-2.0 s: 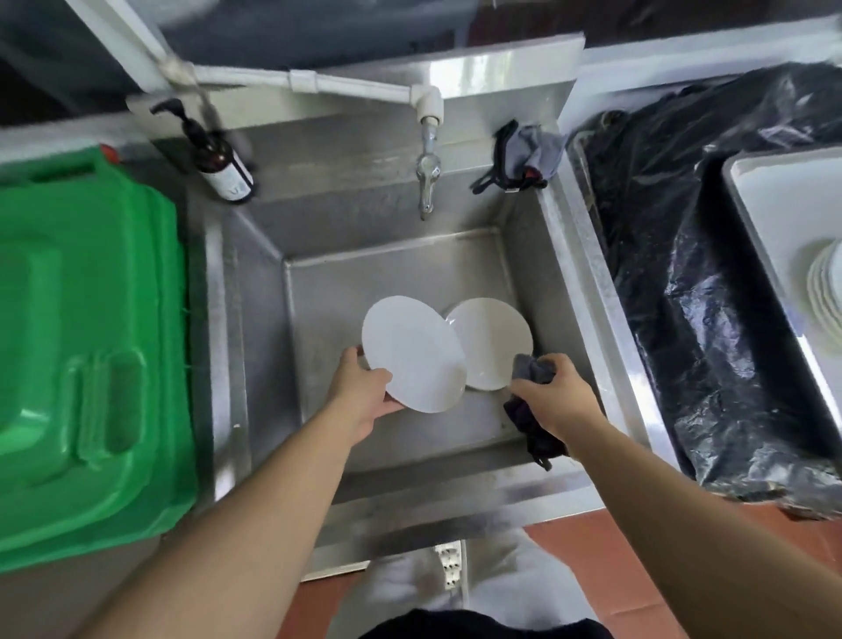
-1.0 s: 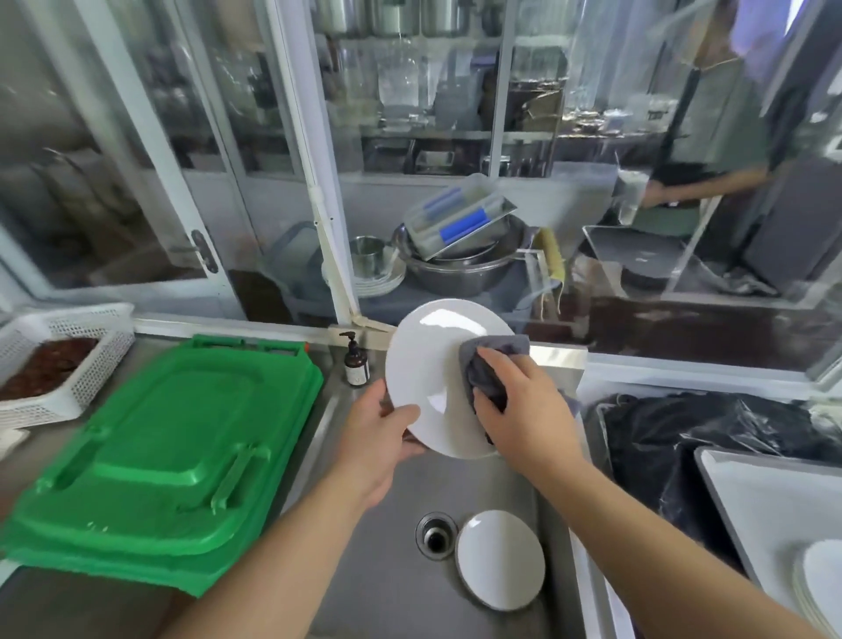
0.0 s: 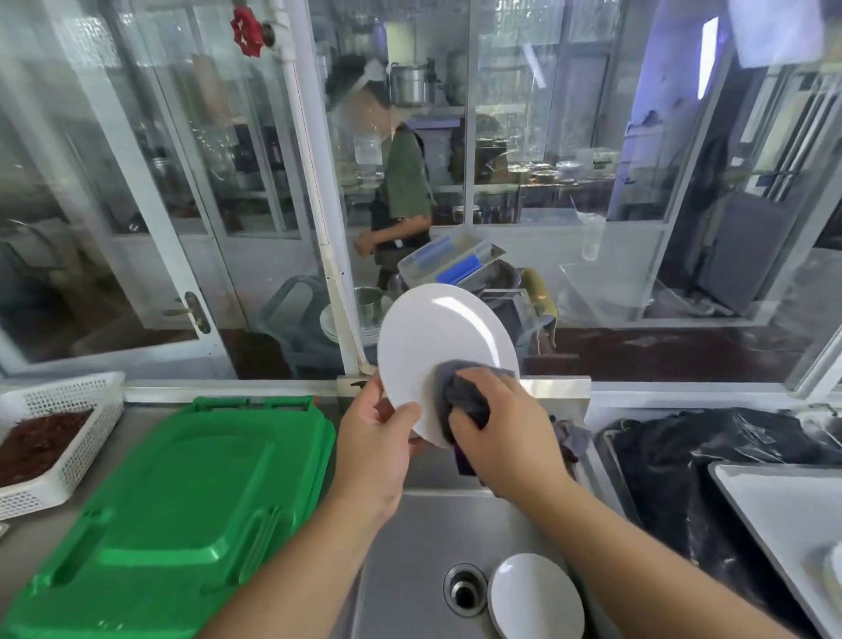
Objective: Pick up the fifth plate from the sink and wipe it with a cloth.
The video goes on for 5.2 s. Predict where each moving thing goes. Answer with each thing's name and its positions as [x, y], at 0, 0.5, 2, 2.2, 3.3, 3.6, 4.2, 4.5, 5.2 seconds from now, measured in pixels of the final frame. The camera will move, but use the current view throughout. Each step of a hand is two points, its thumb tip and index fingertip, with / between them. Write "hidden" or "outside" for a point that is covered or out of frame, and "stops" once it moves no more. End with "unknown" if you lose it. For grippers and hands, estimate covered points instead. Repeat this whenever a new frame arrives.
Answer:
white plate: [447, 365] [474, 386] [488, 392] [476, 353] [499, 394] [478, 357] [484, 386] [486, 387] [495, 412]
dark grey and purple cloth: [464, 399] [463, 308] [543, 340] [540, 359] [549, 336] [540, 367] [548, 350] [539, 349] [479, 355]
left hand: [418, 409]/[416, 365] [441, 426]/[441, 382] [433, 391]/[443, 368] [445, 375]/[444, 344] [436, 394]/[453, 380] [440, 386]/[447, 362] [426, 376]/[435, 338] [430, 390]/[440, 351] [459, 420]/[467, 381]
right hand: [457, 410]/[457, 373] [461, 311]/[458, 274] [528, 327]/[540, 296] [533, 332]/[552, 315] [535, 328]/[551, 292] [535, 351]/[557, 332] [532, 341]/[550, 304] [529, 339]/[539, 309] [479, 367]/[474, 339]

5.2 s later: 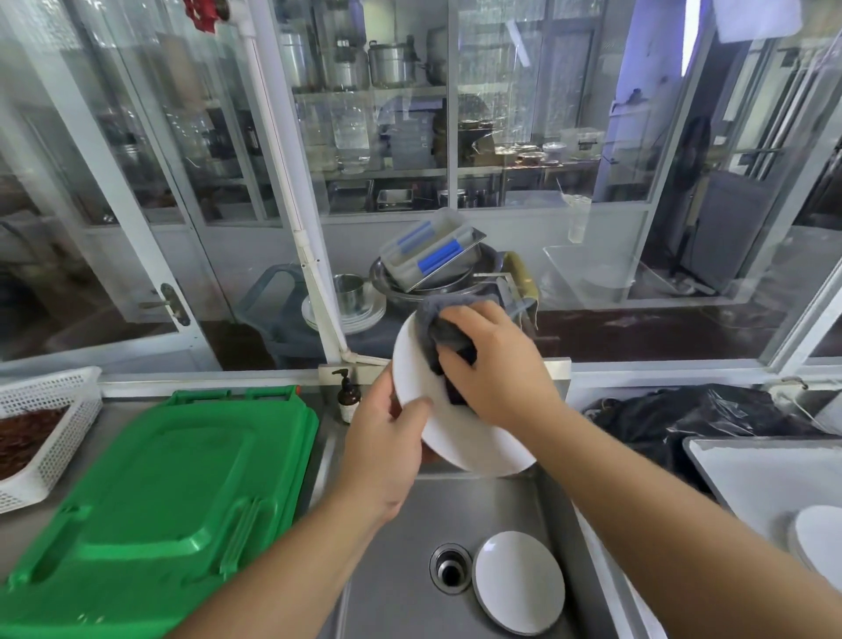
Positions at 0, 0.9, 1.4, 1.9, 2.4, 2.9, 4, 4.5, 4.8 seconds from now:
white plate: [460, 395] [458, 380] [437, 347] [455, 365] [462, 360] [462, 358] [439, 404] [438, 384] [425, 363]
dark grey and purple cloth: [446, 339] [444, 323] [461, 381] [490, 408] [509, 424] [516, 420] [424, 326] [463, 313] [502, 379]
left hand: [425, 405]/[432, 366] [421, 398]/[417, 351] [412, 389]/[415, 318] [406, 416]/[461, 358] [449, 410]/[449, 357] [408, 362]/[419, 359] [425, 392]/[435, 378] [417, 399]/[421, 384] [402, 385]/[410, 363]
right hand: [446, 351]/[441, 323] [442, 326]/[434, 294] [461, 338]/[460, 330] [484, 337]/[451, 357] [512, 353]/[469, 362] [521, 349]/[481, 347] [416, 347]/[407, 319] [459, 303]/[450, 293] [496, 331]/[487, 334]

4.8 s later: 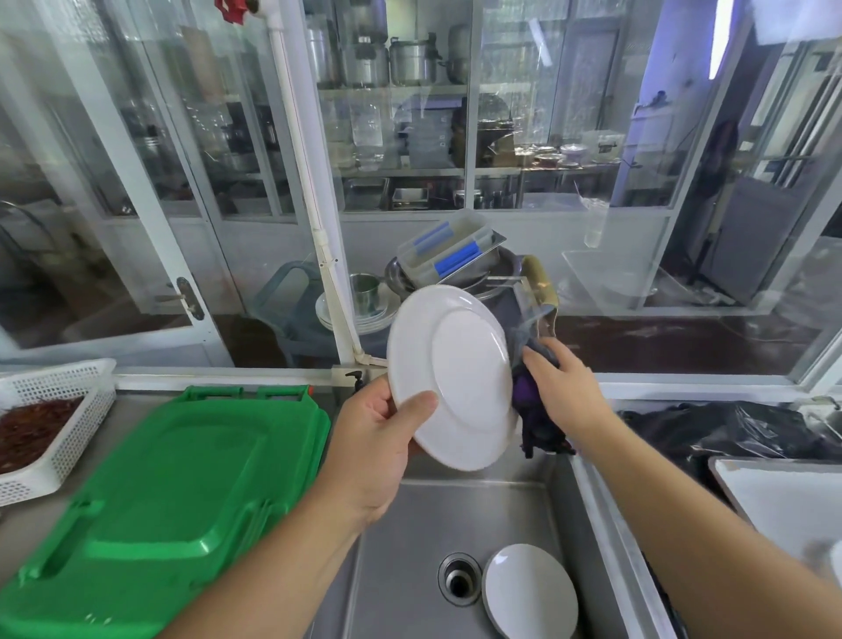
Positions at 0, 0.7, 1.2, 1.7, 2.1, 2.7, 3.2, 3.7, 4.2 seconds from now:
white plate: [454, 377] [463, 390] [450, 355] [459, 360] [466, 377] [446, 345] [459, 369] [431, 333] [442, 381]
dark grey and purple cloth: [533, 395] [543, 388] [522, 394] [540, 387] [542, 368] [496, 416] [545, 356] [491, 412] [459, 378]
left hand: [429, 399]/[438, 376] [429, 367]/[431, 351] [439, 348]/[444, 333] [414, 345]/[428, 333] [428, 372]/[435, 354] [452, 379]/[432, 351] [412, 370]/[426, 350] [426, 352]/[431, 334] [429, 379]/[442, 368]
right hand: [527, 344]/[517, 346] [521, 341]/[516, 347] [512, 345]/[508, 359] [526, 337]/[523, 346] [521, 322]/[521, 327] [502, 363]/[488, 374] [524, 310]/[530, 305] [500, 365]/[501, 379] [443, 375]/[443, 353]

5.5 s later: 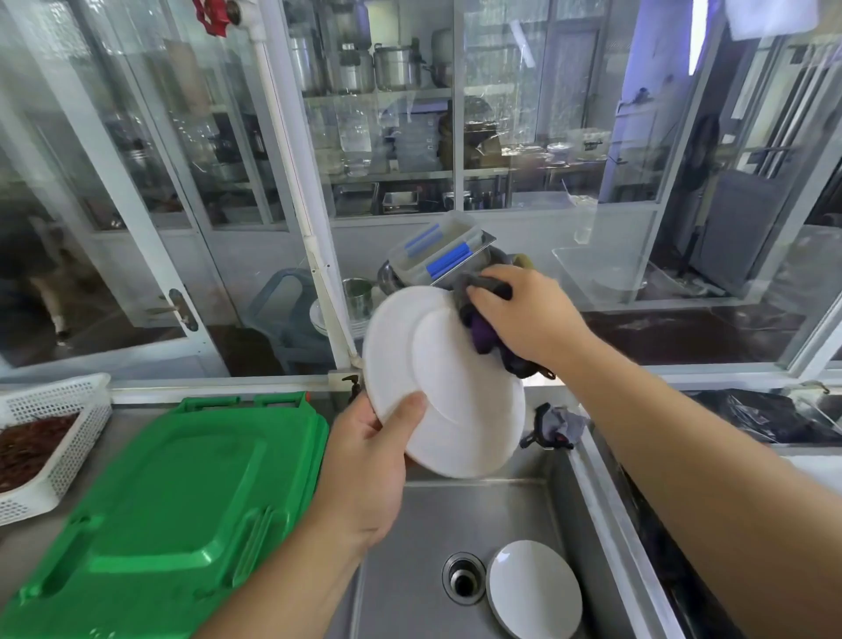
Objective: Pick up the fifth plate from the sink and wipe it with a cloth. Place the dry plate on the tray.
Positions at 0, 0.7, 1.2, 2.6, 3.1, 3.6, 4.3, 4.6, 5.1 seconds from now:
white plate: [443, 381] [443, 337] [473, 366] [448, 445] [545, 514] outside outside outside outside
dark grey and purple cloth: [487, 320] [476, 425] [518, 420] [514, 519] [652, 616] outside outside outside outside
left hand: [424, 400]/[424, 375] [442, 396]/[452, 410] [434, 429]/[464, 381] [359, 418]/[382, 412] [461, 471]/[476, 459] [813, 628]/outside outside outside outside
right hand: [476, 286]/[475, 294] [459, 389]/[445, 408] [490, 373]/[465, 394] [499, 443]/[469, 436] [625, 533]/[610, 538] outside outside outside outside

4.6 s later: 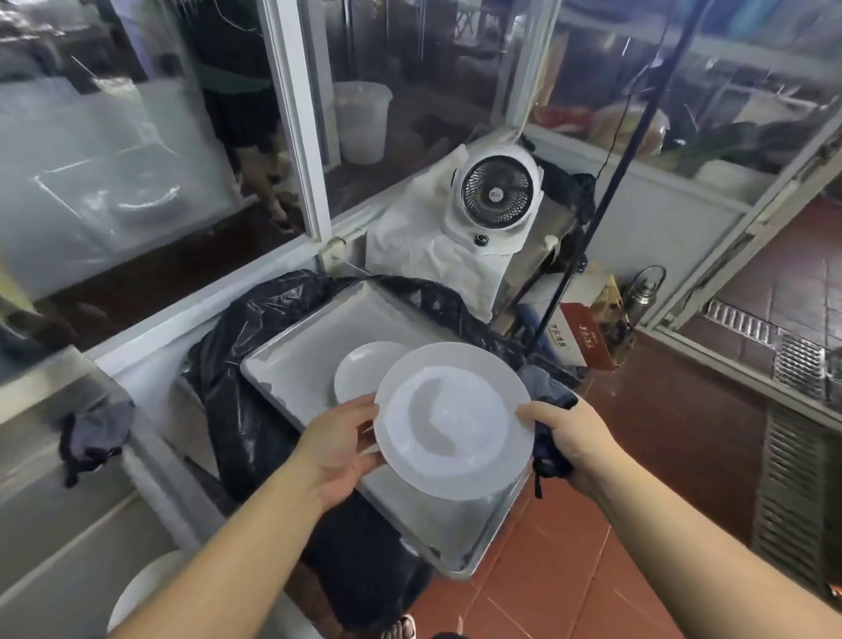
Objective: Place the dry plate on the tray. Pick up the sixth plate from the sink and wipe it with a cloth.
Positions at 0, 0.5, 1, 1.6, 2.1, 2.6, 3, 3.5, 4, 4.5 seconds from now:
white plate: [454, 420] [412, 386] [390, 391] [388, 391] [385, 393] [382, 388] [382, 388] [382, 388] [382, 388] hidden
dark grey and purple cloth: [549, 422] [474, 346] [434, 344] [426, 344] [422, 344] [440, 336] [428, 320] [359, 461] outside outside
left hand: [388, 409]/[397, 394] [367, 391]/[369, 376] [351, 402]/[346, 392] [342, 402]/[342, 395] [338, 400]/[341, 394] [339, 401]/[334, 398] [348, 426]/[341, 425] outside outside outside
right hand: [516, 414]/[529, 416] [461, 358]/[460, 344] [430, 355]/[425, 338] [422, 354]/[416, 335] [421, 357]/[414, 337] [435, 347]/[433, 332] [422, 330]/[418, 316] [319, 452]/[335, 458] outside outside

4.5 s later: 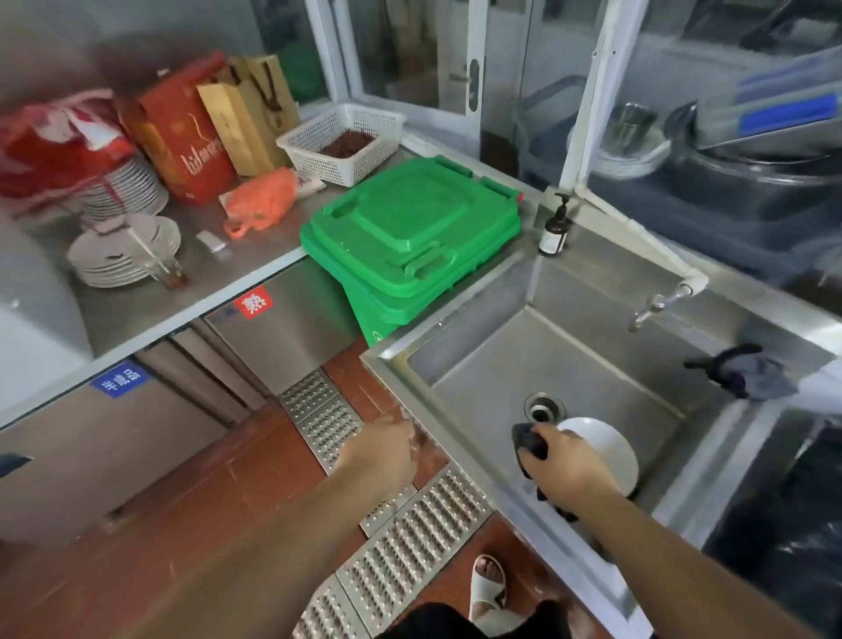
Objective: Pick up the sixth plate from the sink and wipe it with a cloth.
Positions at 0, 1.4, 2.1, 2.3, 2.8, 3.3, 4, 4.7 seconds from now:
dark grey and purple cloth: [531, 448] [590, 471] [584, 486] [586, 486] [584, 485] [584, 486] [583, 449] [624, 299]
white plate: [599, 456] [599, 456] [599, 456] [594, 448] [594, 446] [589, 440] [550, 373] [576, 290]
left hand: [410, 451]/[412, 434] [526, 401]/[528, 402] [554, 431]/[547, 435] [553, 435]/[548, 436] [549, 434]/[552, 432] [552, 434]/[556, 427] [524, 377]/[533, 362] [537, 301]/[548, 283]
right hand: [528, 446]/[530, 454] [589, 457]/[595, 470] [587, 474]/[591, 482] [588, 476]/[591, 480] [587, 476]/[589, 479] [587, 476]/[592, 480] [600, 433]/[598, 438] [613, 301]/[631, 285]

